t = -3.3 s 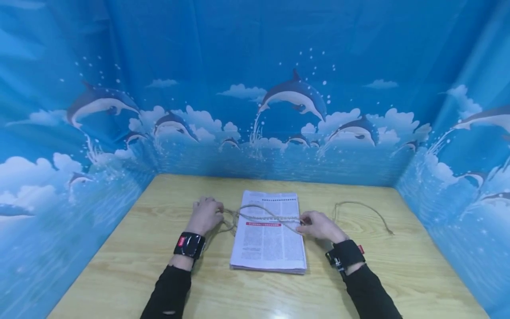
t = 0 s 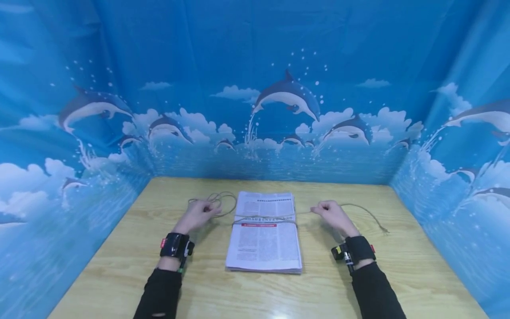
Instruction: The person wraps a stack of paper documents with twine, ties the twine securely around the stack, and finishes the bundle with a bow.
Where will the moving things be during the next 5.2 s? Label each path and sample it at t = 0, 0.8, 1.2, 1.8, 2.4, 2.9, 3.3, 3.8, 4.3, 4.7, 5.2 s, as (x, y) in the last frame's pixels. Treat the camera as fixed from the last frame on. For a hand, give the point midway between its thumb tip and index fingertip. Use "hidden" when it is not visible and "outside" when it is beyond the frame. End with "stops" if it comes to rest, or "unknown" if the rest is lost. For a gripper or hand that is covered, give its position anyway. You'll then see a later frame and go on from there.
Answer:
left hand: (216, 214) (237, 219) (238, 217) (235, 223) (236, 222) (238, 224) (237, 225) (236, 225) (246, 240) (261, 264) (247, 243)
right hand: (316, 212) (291, 227) (298, 220) (301, 206) (292, 225) (292, 223) (291, 222) (289, 220) (280, 208) (281, 210) (297, 212)

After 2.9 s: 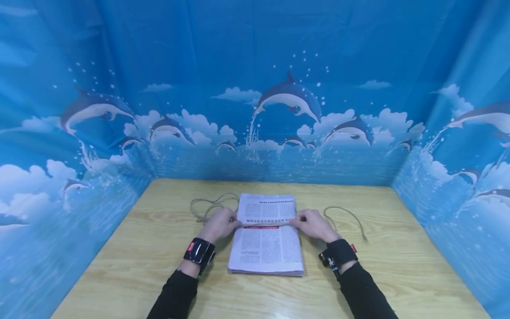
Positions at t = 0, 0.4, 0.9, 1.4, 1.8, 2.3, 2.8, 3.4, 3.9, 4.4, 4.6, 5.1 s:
left hand: (239, 226) (238, 226) (238, 226) (248, 241) (263, 265) (249, 245) (236, 229) (221, 231) (224, 219) (229, 219) (231, 218) (226, 218)
right hand: (294, 225) (293, 224) (291, 221) (282, 209) (282, 211) (298, 213) (307, 222) (310, 225) (308, 228) (309, 233) stops

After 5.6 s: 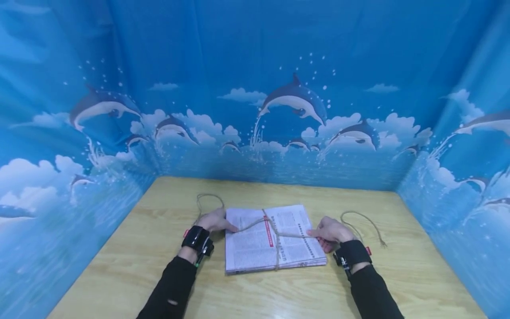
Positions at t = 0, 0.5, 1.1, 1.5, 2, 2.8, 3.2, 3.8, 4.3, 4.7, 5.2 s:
stack of printed papers: (273, 237) (273, 235) (274, 229) (274, 221) (283, 220) (286, 239) (286, 239) (286, 239) (286, 239) (283, 239) (285, 235)
length of brown twine: (273, 227) (273, 226) (280, 225) (281, 221) (279, 221) (282, 238) (283, 238) (283, 239) (282, 239) (280, 239) (283, 234)
left hand: (233, 224) (238, 222) (237, 208) (236, 201) (240, 219) (234, 240) (236, 233) (238, 227) (240, 224) (238, 222) (231, 227)
right hand: (312, 238) (312, 238) (311, 231) (311, 213) (321, 210) (335, 214) (335, 209) (323, 214) (318, 212) (321, 207) (334, 211)

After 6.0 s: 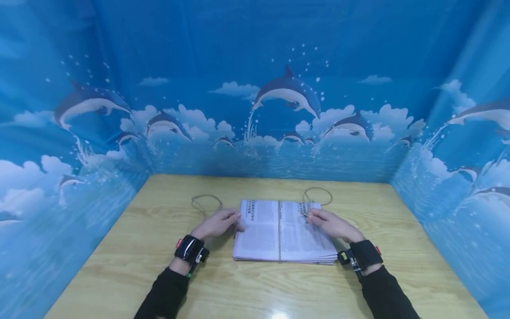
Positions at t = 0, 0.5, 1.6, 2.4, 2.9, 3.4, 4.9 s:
length of brown twine: (280, 231) (278, 236) (277, 233) (280, 232) (279, 230) (280, 231) (277, 218)
left hand: (239, 221) (242, 237) (232, 217) (240, 216) (243, 217) (239, 212) (277, 203)
right hand: (309, 221) (309, 228) (308, 229) (310, 223) (310, 222) (311, 222) (271, 205)

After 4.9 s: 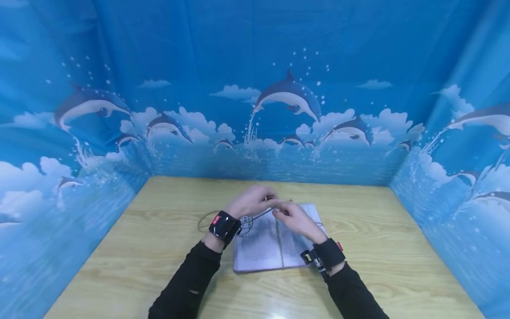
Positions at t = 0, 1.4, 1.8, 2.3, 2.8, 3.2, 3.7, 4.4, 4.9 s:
left hand: (278, 206) (261, 211) (265, 221) (258, 229) (260, 210) (264, 215) (234, 197) (218, 191) (217, 189)
right hand: (271, 207) (274, 208) (278, 205) (282, 204) (286, 204) (281, 208) (301, 205) (311, 203) (305, 204)

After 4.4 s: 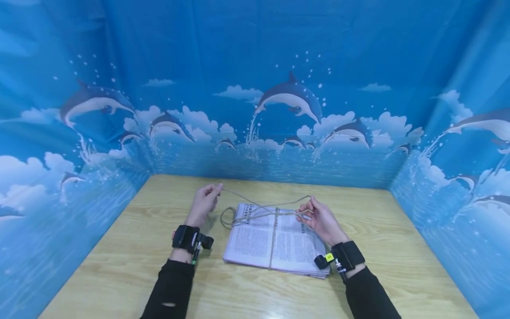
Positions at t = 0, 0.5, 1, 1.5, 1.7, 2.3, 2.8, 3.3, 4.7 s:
length of brown twine: (274, 214) (275, 215) (275, 218) (275, 215) (275, 215) (274, 233) (273, 235) (274, 236) (298, 212)
left hand: (219, 190) (218, 188) (239, 198) (251, 208) (243, 200) (201, 177) (197, 164) (237, 133) (341, 161)
right hand: (311, 203) (305, 204) (303, 202) (301, 202) (300, 209) (372, 182) (392, 178) (381, 177) (373, 177)

